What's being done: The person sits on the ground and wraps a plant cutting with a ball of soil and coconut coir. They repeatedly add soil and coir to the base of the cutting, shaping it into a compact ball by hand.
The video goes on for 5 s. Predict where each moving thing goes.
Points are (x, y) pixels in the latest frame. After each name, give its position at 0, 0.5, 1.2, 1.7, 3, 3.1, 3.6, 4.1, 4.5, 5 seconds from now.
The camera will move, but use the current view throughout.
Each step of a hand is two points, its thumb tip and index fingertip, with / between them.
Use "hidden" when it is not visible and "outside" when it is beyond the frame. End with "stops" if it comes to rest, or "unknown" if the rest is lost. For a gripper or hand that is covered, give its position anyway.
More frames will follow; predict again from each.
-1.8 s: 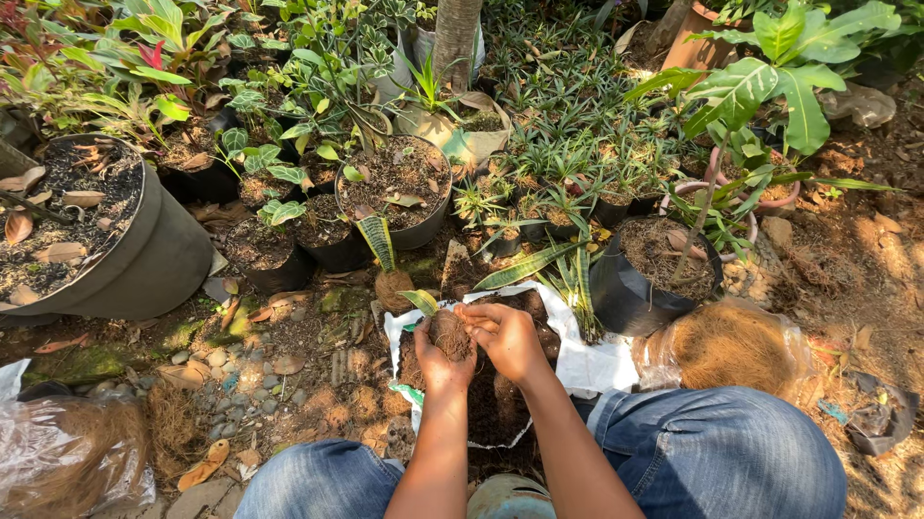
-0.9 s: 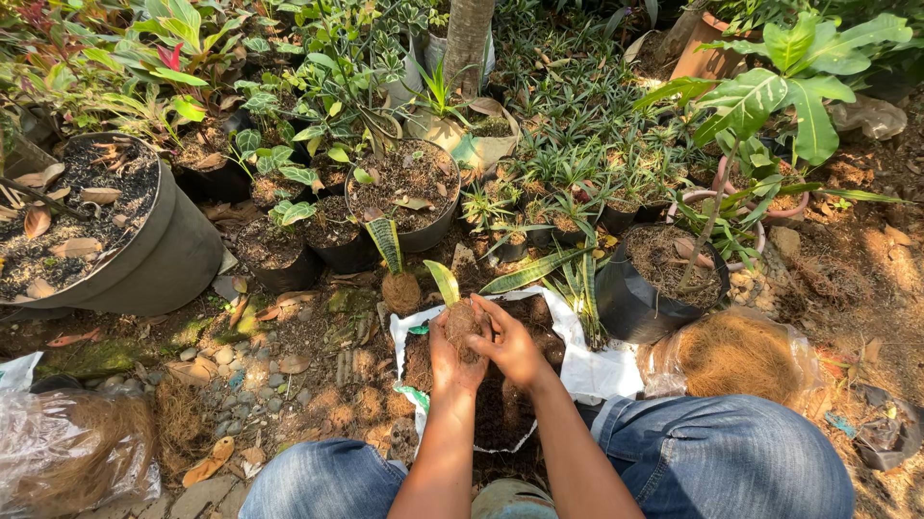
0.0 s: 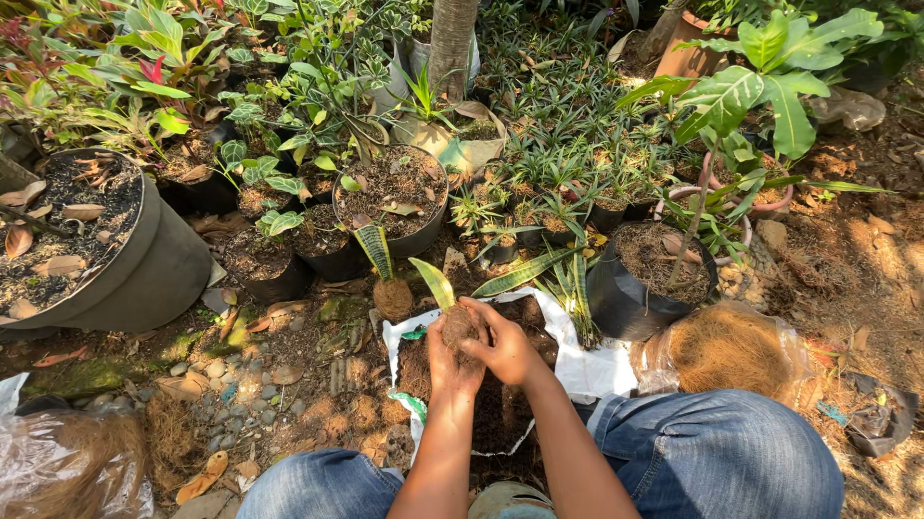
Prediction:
snake plant cutting with soil ball: (458, 329) (453, 327) (452, 329) (447, 331) (496, 345) (485, 344) (473, 343) (481, 336) (483, 342) (462, 333)
left hand: (441, 315)/(458, 307) (438, 314)/(454, 308) (437, 312)/(450, 309) (425, 314)/(449, 307) (481, 322)/(480, 303) (464, 323)/(468, 303) (459, 320)/(472, 314) (466, 317)/(457, 298) (480, 328)/(471, 302) (444, 305)/(459, 299)
right hand: (464, 346)/(465, 298) (454, 355)/(465, 295) (471, 339)/(469, 301) (465, 332)/(465, 305) (511, 313)/(497, 318) (508, 314)/(486, 321) (472, 331)/(468, 311) (494, 314)/(481, 298) (491, 322)/(475, 330) (448, 345)/(458, 299)

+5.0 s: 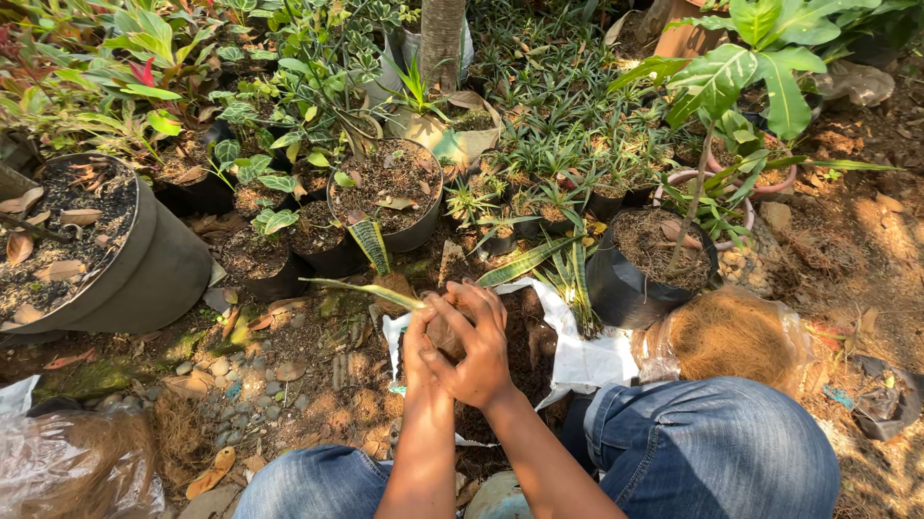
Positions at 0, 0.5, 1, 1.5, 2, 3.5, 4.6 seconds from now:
snake plant cutting with soil ball: (446, 330) (455, 321) (483, 326) (451, 334) (467, 325) (488, 333) (483, 332)
left hand: (429, 302)/(445, 295) (431, 299)/(444, 293) (494, 325)/(469, 289) (413, 300)/(450, 304) (444, 304)/(469, 302) (482, 312)/(488, 301) (510, 326)/(487, 298)
right hand: (430, 343)/(439, 297) (464, 304)/(461, 272) (493, 300)/(472, 302) (487, 302)/(470, 291) (486, 302)/(484, 294) (503, 301)/(487, 308) (496, 308)/(476, 307)

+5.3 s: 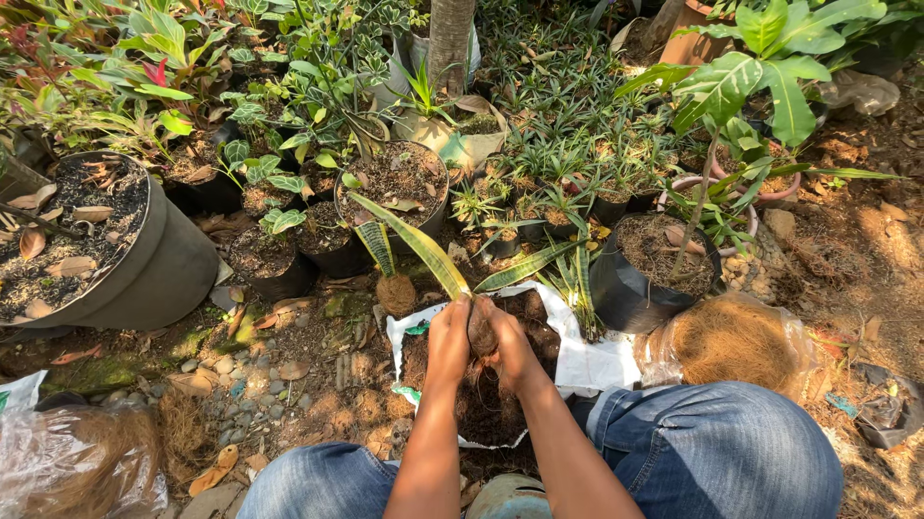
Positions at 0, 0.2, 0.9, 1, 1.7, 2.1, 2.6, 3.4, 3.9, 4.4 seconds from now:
left hand: (464, 294)/(479, 298) (461, 300)/(474, 298) (455, 309)/(481, 307) (442, 318)/(466, 320) (477, 322)/(483, 312) (435, 317)/(469, 311) (470, 312)/(482, 317) (465, 311)/(476, 312) (476, 309)/(485, 307) (496, 318)/(475, 303)
right hand: (491, 303)/(467, 305) (493, 305)/(469, 309) (493, 308)/(487, 315) (475, 309)/(484, 300) (504, 312)/(485, 336) (501, 306)/(478, 303) (475, 321)/(477, 308) (508, 308)/(488, 294) (502, 307)/(494, 307) (508, 307)/(494, 311)

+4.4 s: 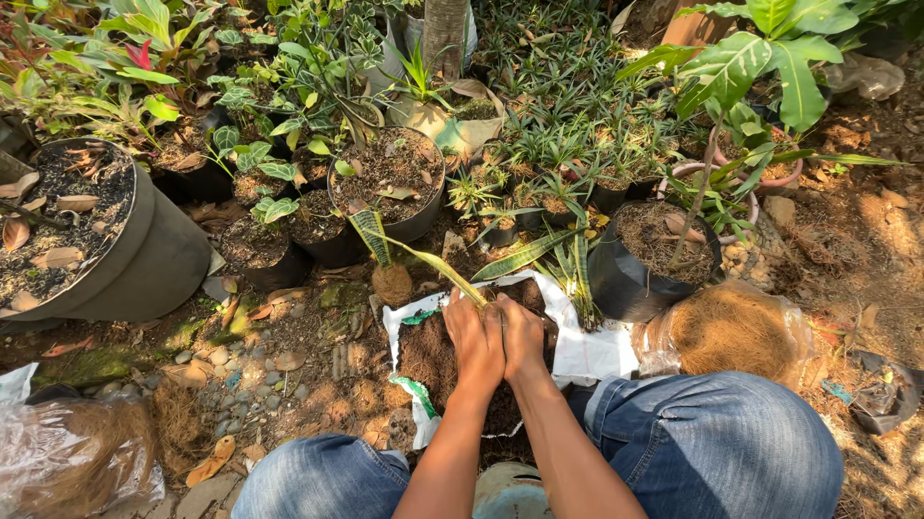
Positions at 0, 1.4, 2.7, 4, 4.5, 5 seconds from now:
snake plant cutting with soil ball: (492, 320) (473, 330) (437, 310) (473, 324) (477, 328) (469, 322)
left hand: (493, 308)/(473, 292) (438, 306)/(469, 303) (414, 308)/(440, 292) (458, 309)/(469, 305) (456, 303)/(476, 300) (451, 308)/(454, 304)
right hand: (506, 297)/(492, 301) (493, 299)/(471, 293) (477, 425)/(479, 406) (463, 317)/(465, 301) (496, 294)/(472, 289) (494, 294)/(484, 282)

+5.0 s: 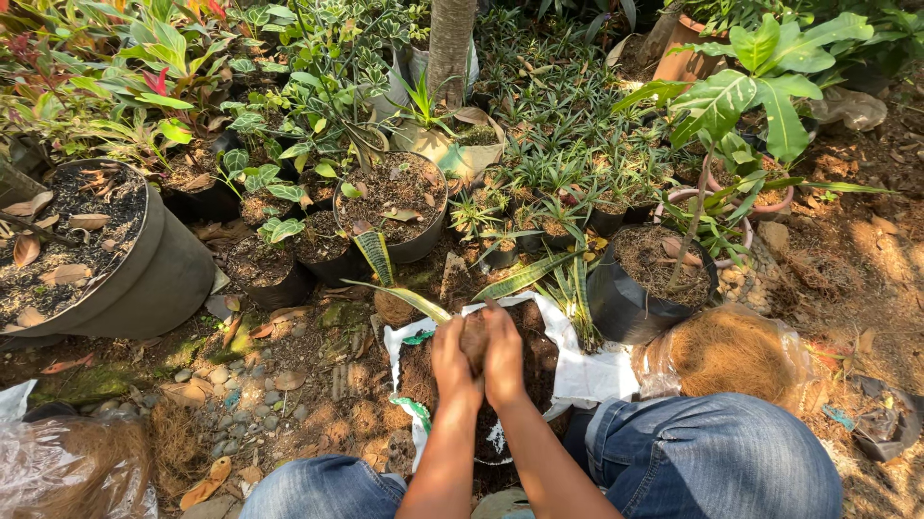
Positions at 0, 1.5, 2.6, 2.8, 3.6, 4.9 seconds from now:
left hand: (456, 324)/(459, 320) (460, 330)/(472, 322) (460, 326)/(472, 323) (487, 322)/(485, 315) (489, 327)/(453, 306) (445, 317)/(457, 319)
right hand: (498, 310)/(488, 298) (479, 332)/(471, 315) (482, 325)/(484, 301) (501, 313)/(479, 315) (494, 312)/(473, 315) (479, 321)/(474, 301)

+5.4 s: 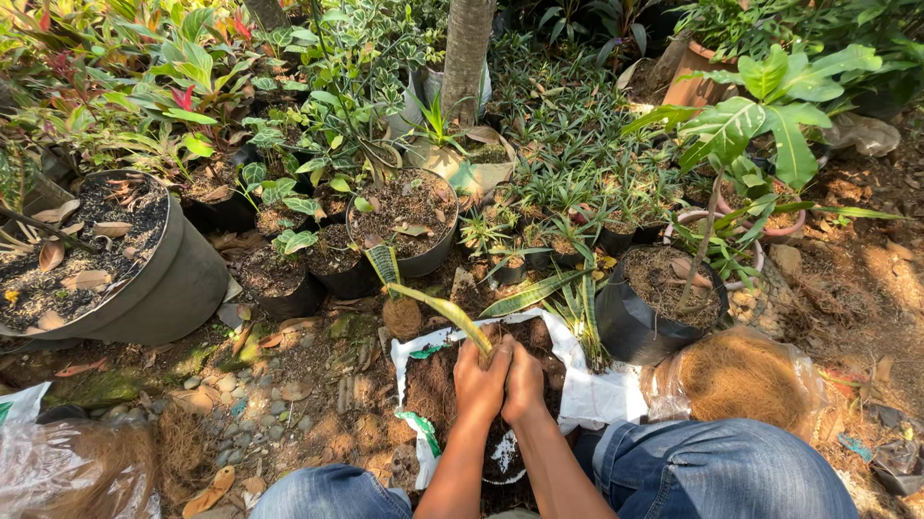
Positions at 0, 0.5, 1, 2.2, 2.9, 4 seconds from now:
snake plant cutting with soil ball: (495, 362) (489, 366) (498, 364) (437, 364) (479, 410) (489, 374)
left hand: (506, 345)/(489, 333) (478, 344)/(485, 343) (516, 354)/(492, 332) (420, 339)/(418, 326) (467, 379)/(470, 376) (496, 371)/(470, 345)
right hand: (514, 337)/(499, 339) (525, 339)/(504, 336) (514, 347)/(493, 343) (455, 332)/(445, 343) (506, 349)/(484, 362) (506, 347)/(489, 352)

